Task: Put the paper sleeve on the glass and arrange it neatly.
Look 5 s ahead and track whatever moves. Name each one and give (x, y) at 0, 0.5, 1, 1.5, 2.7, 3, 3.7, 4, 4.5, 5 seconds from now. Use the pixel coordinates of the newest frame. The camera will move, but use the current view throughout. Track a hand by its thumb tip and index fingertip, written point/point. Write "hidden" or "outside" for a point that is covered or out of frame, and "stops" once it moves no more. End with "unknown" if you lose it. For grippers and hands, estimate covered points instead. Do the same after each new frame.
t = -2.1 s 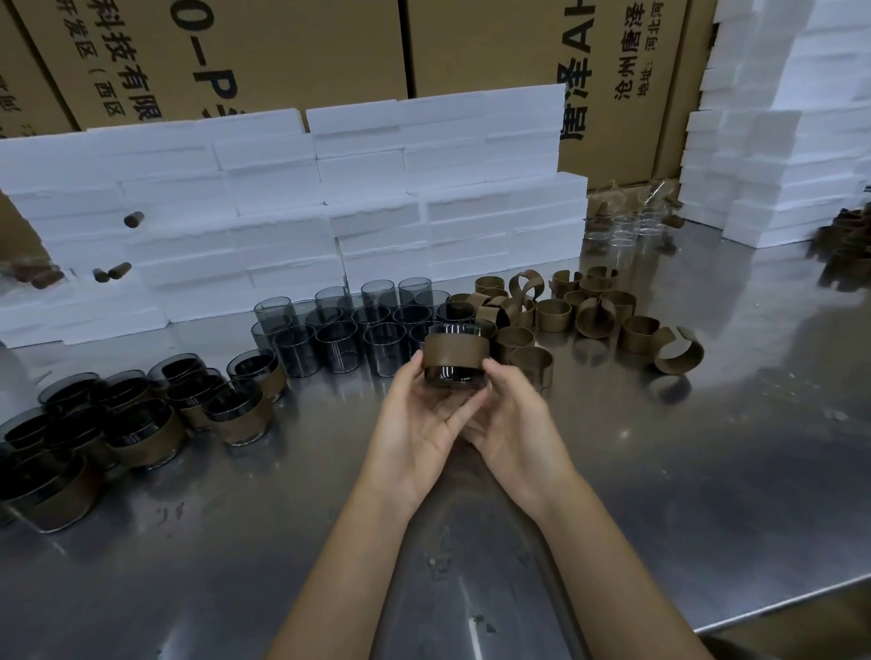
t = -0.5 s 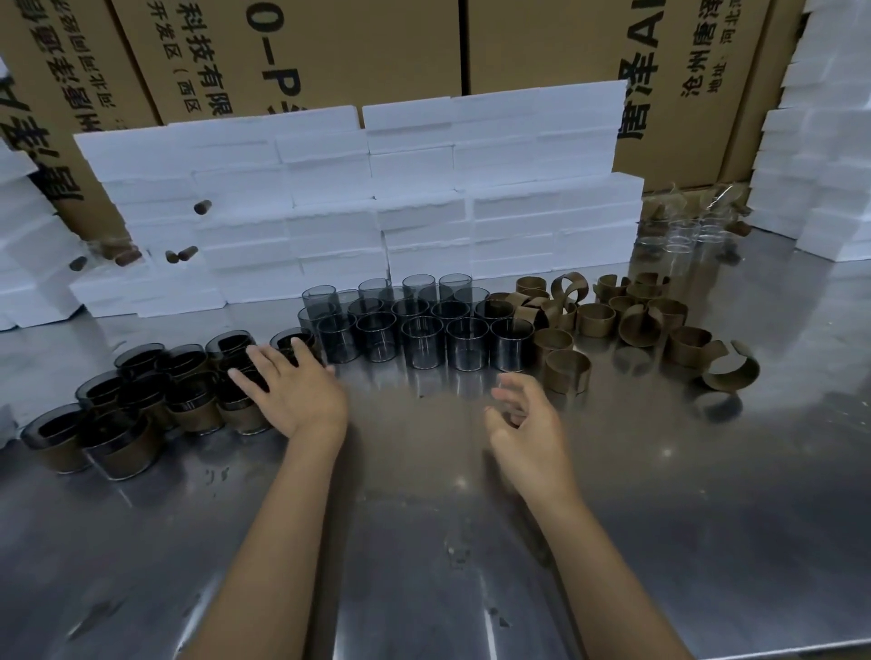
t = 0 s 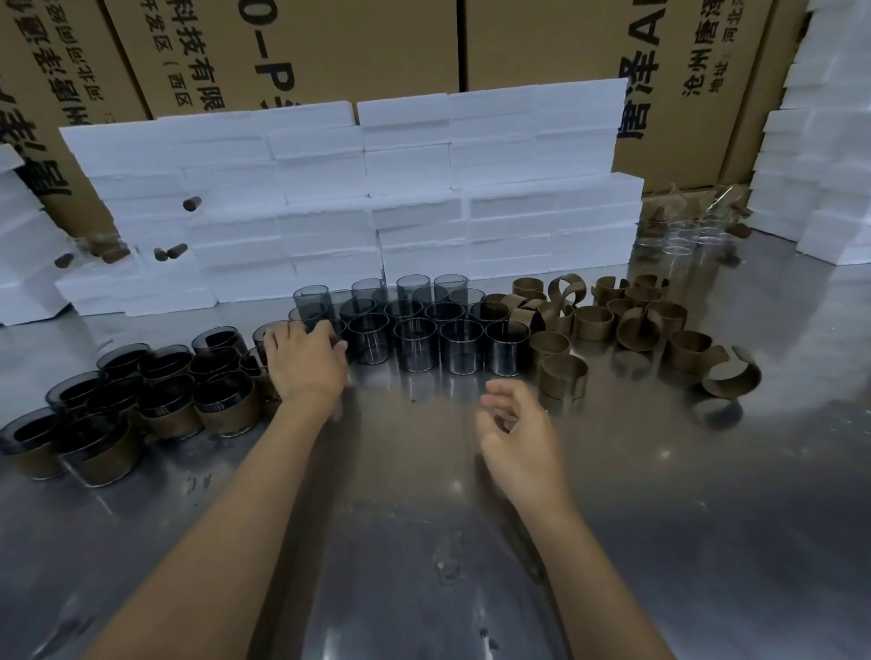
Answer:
smoked ribbed glass: (325, 343) (469, 348) (511, 386) (490, 393) (491, 396) (489, 385) (497, 388) (497, 385) (496, 387) (486, 387)
left hand: (339, 339)/(326, 336) (465, 327)/(443, 321) (491, 366)/(499, 375) (510, 361)/(493, 374) (514, 372)/(493, 370) (488, 357)/(507, 367) (485, 363)/(483, 359) (489, 349)/(494, 370) (482, 351)/(496, 367) (467, 345)/(483, 367)
right hand: (481, 416)/(480, 387) (519, 361)/(505, 373) (524, 357)/(508, 362) (512, 373)/(510, 371) (528, 374)/(510, 365) (497, 362)/(502, 358) (533, 365)/(505, 369) (505, 363)/(511, 362) (523, 363)/(493, 369) (479, 376)/(506, 358)

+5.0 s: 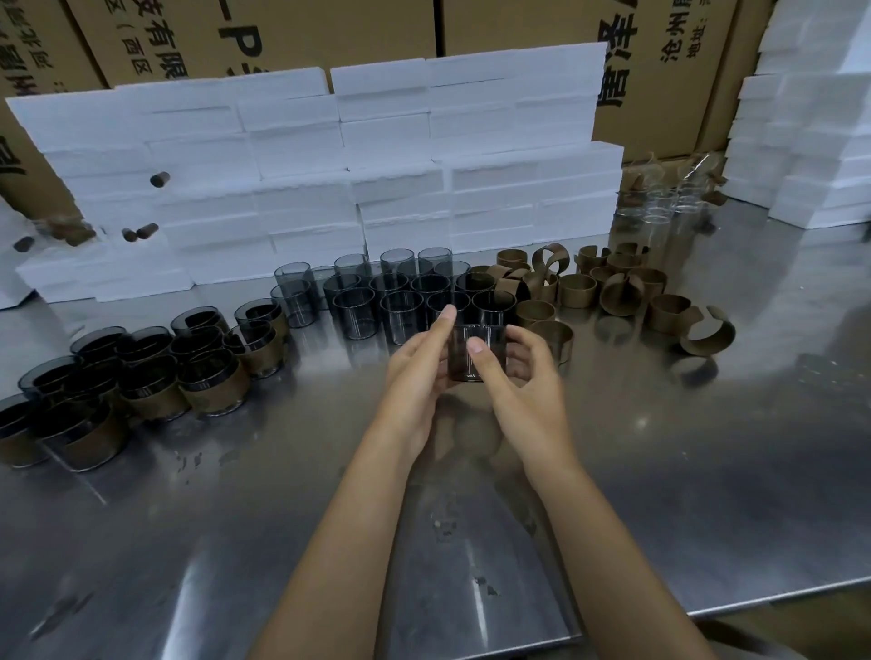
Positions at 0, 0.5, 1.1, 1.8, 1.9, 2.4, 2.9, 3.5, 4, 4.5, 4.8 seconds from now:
smoked ribbed glass: (476, 351) (498, 351) (477, 347) (488, 355) (482, 355) (489, 355) (489, 358) (492, 348) (478, 360) (479, 348) (483, 342)
left hand: (456, 313)/(472, 335) (483, 317)/(493, 340) (463, 313)/(480, 332) (472, 324)/(472, 337) (458, 325)/(461, 332) (476, 304)/(500, 335) (479, 318)/(469, 338) (486, 316)/(510, 335) (455, 322)/(469, 339) (501, 331)/(471, 338) (479, 329)/(484, 332)
right hand: (468, 342)/(495, 325) (487, 330)/(490, 327) (474, 334)/(490, 322) (518, 337)/(500, 331) (514, 342)/(501, 330) (470, 336)/(470, 341) (524, 338)/(490, 342) (478, 324)/(492, 319) (478, 329)/(466, 338) (512, 339)/(498, 331) (511, 331)/(491, 340)

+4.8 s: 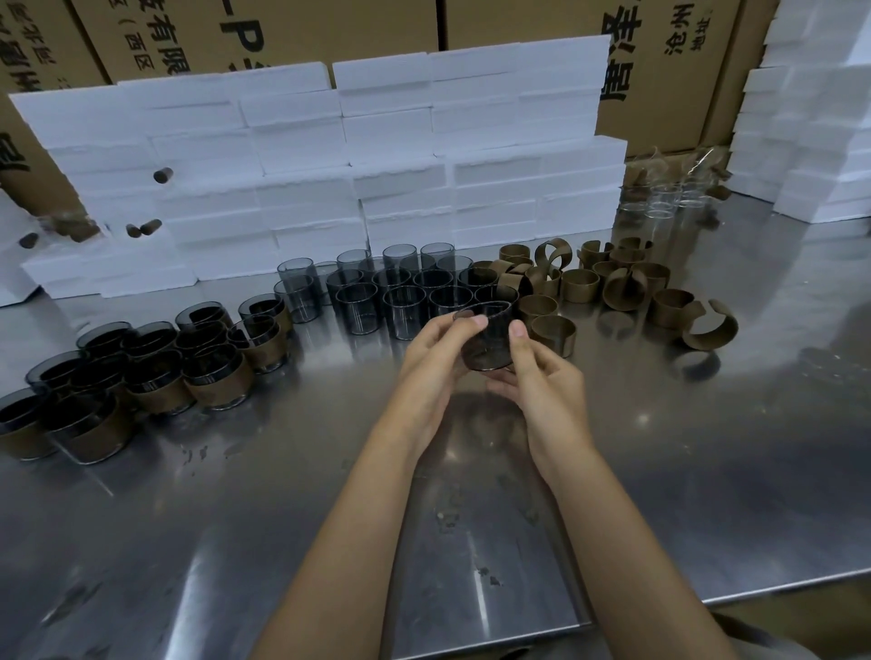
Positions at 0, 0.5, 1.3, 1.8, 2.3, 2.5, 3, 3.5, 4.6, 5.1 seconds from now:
smoked ribbed glass: (486, 336) (479, 336) (488, 338) (485, 343) (488, 358) (484, 360) (455, 345) (471, 341) (493, 348) (497, 356)
brown paper sleeve: (554, 335) (554, 335) (554, 335) (554, 335) (554, 335) (554, 335) (543, 336) (483, 339) (497, 365) (500, 364)
left hand: (481, 323)/(487, 326) (501, 328)/(469, 320) (476, 321)/(492, 323) (491, 318)/(479, 312) (472, 321)/(494, 341) (481, 325)/(498, 345) (437, 315)/(456, 330) (453, 299)/(461, 308) (504, 334)/(506, 331) (505, 338)/(504, 317)
right hand: (514, 324)/(494, 334) (508, 334)/(498, 324) (500, 326)/(505, 323) (489, 339)/(509, 321) (466, 342)/(519, 348) (507, 327)/(521, 353) (533, 350)/(558, 291) (484, 296)/(472, 329) (535, 295)/(488, 331) (526, 298)/(484, 320)

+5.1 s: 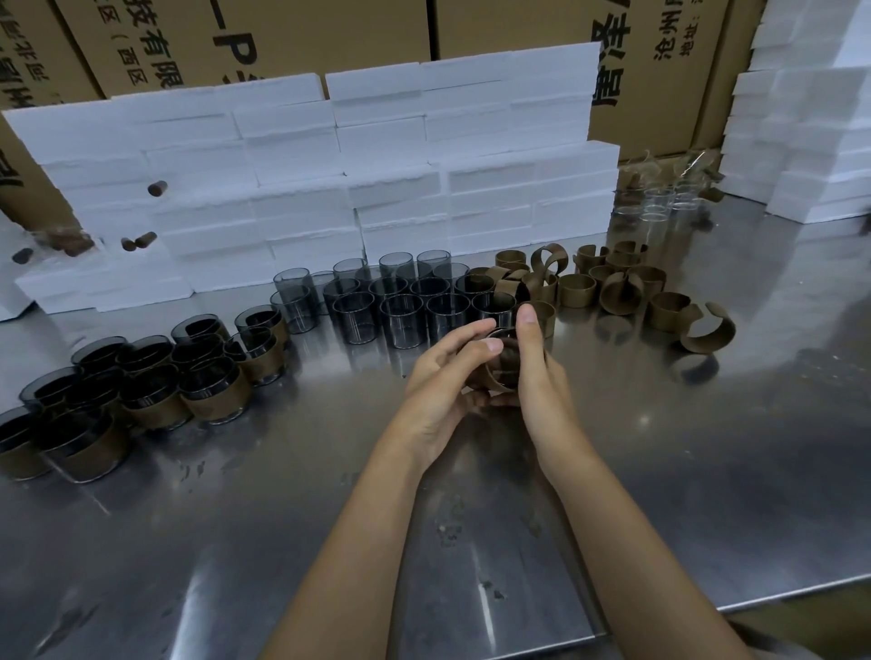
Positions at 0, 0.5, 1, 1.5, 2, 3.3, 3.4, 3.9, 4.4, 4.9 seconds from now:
smoked ribbed glass: (495, 363) (496, 377) (501, 402) (508, 406) (480, 346) (309, 373) (287, 372) stops
brown paper sleeve: (499, 373) (496, 368) (501, 400) (508, 403) (480, 343) hidden hidden (288, 383) stops
smoked ribbed glass: (297, 312) (297, 312) (297, 312) (297, 312) (297, 312) (297, 312) (297, 312) (299, 311) (308, 258) (503, 349)
left hand: (504, 347)/(502, 325) (465, 323)/(494, 341) (462, 330)/(473, 373) (478, 320)/(491, 372) (465, 321)/(487, 329) (355, 353)/(317, 354) (321, 353)/(282, 348) (310, 314)/(297, 301) (320, 254)/(307, 251) (489, 331)/(509, 336)
right hand: (524, 306)/(482, 328) (516, 331)/(501, 342) (484, 342)/(488, 347) (494, 343)/(514, 361) (539, 328)/(510, 322) (470, 385)/(491, 336) (473, 385)/(489, 340) (476, 382)/(481, 347) (479, 378)/(481, 348) (527, 307)/(490, 323)

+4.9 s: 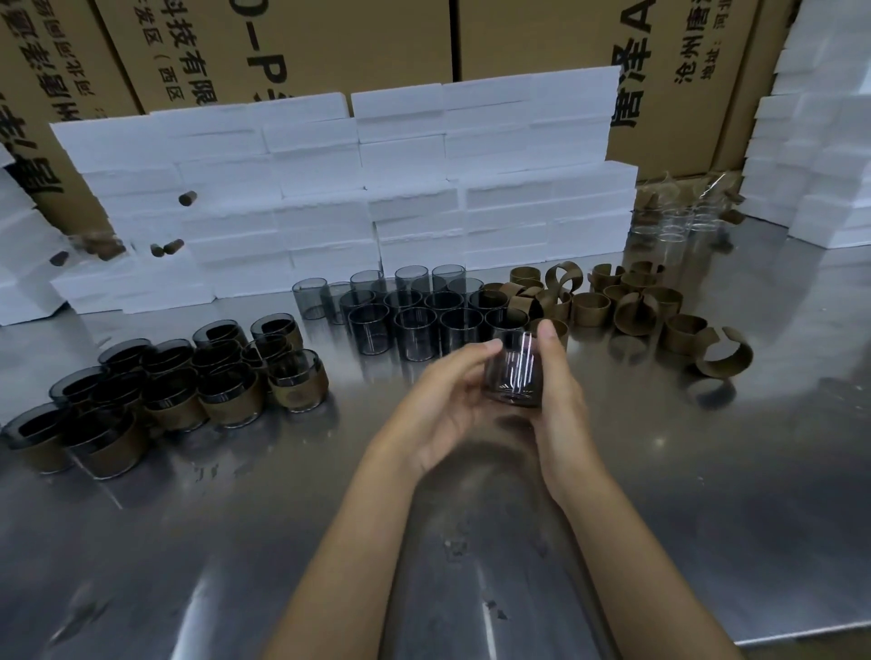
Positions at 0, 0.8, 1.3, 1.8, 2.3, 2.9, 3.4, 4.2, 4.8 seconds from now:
smoked ribbed glass: (514, 366) (478, 365) (487, 366) (473, 360) (479, 367) (468, 360) (489, 361) (489, 355) (462, 368)
left hand: (500, 347)/(521, 353) (468, 348)/(463, 348) (483, 331)/(510, 359) (441, 335)/(454, 350) (484, 329)/(510, 352) (443, 332)/(456, 345) (470, 328)/(484, 346) (467, 349)/(487, 327) (465, 328)/(456, 347)
right hand: (539, 325)/(502, 339) (506, 344)/(494, 347) (509, 330)/(477, 342) (501, 339)/(479, 352) (496, 331)/(474, 342) (489, 342)/(489, 342) (485, 340)/(470, 345) (520, 335)/(474, 357) (484, 350)/(459, 355)

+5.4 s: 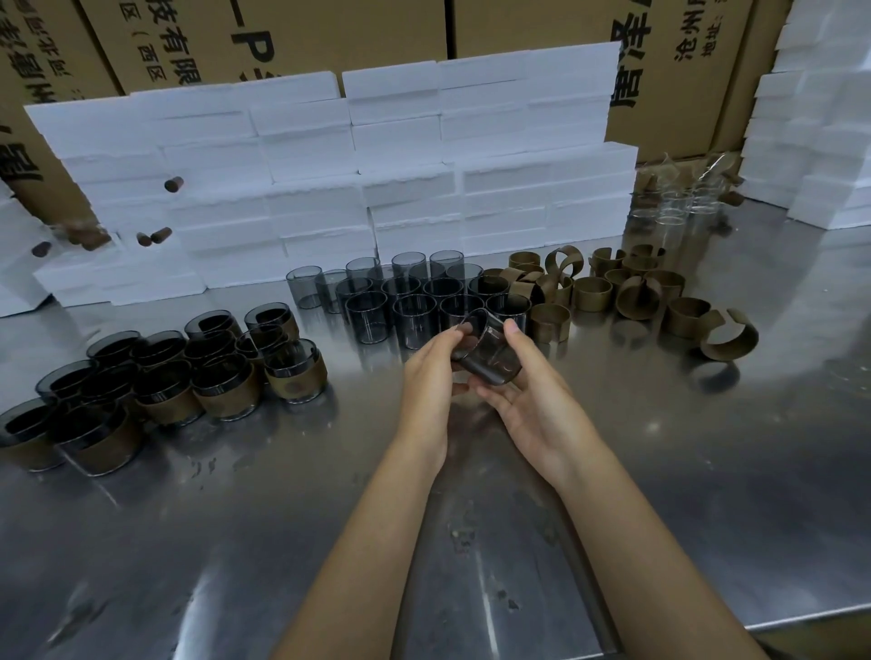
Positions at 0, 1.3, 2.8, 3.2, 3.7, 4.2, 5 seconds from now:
smoked ribbed glass: (489, 347) (477, 348) (481, 350) (483, 355) (477, 369) (491, 407) (499, 415)
brown paper sleeve: (550, 323) (550, 323) (493, 358) (479, 375) (477, 372) (491, 400) (499, 403)
left hand: (458, 332)/(479, 332) (467, 322)/(477, 328) (500, 338)/(485, 315) (486, 348)/(488, 326) (447, 323)/(479, 341) (464, 329)/(469, 374) (493, 319)/(484, 383)
right hand: (502, 325)/(479, 331) (543, 339)/(535, 327) (508, 294)/(490, 334) (510, 294)/(473, 332) (496, 319)/(487, 346) (483, 327)/(494, 360) (498, 330)/(506, 367)

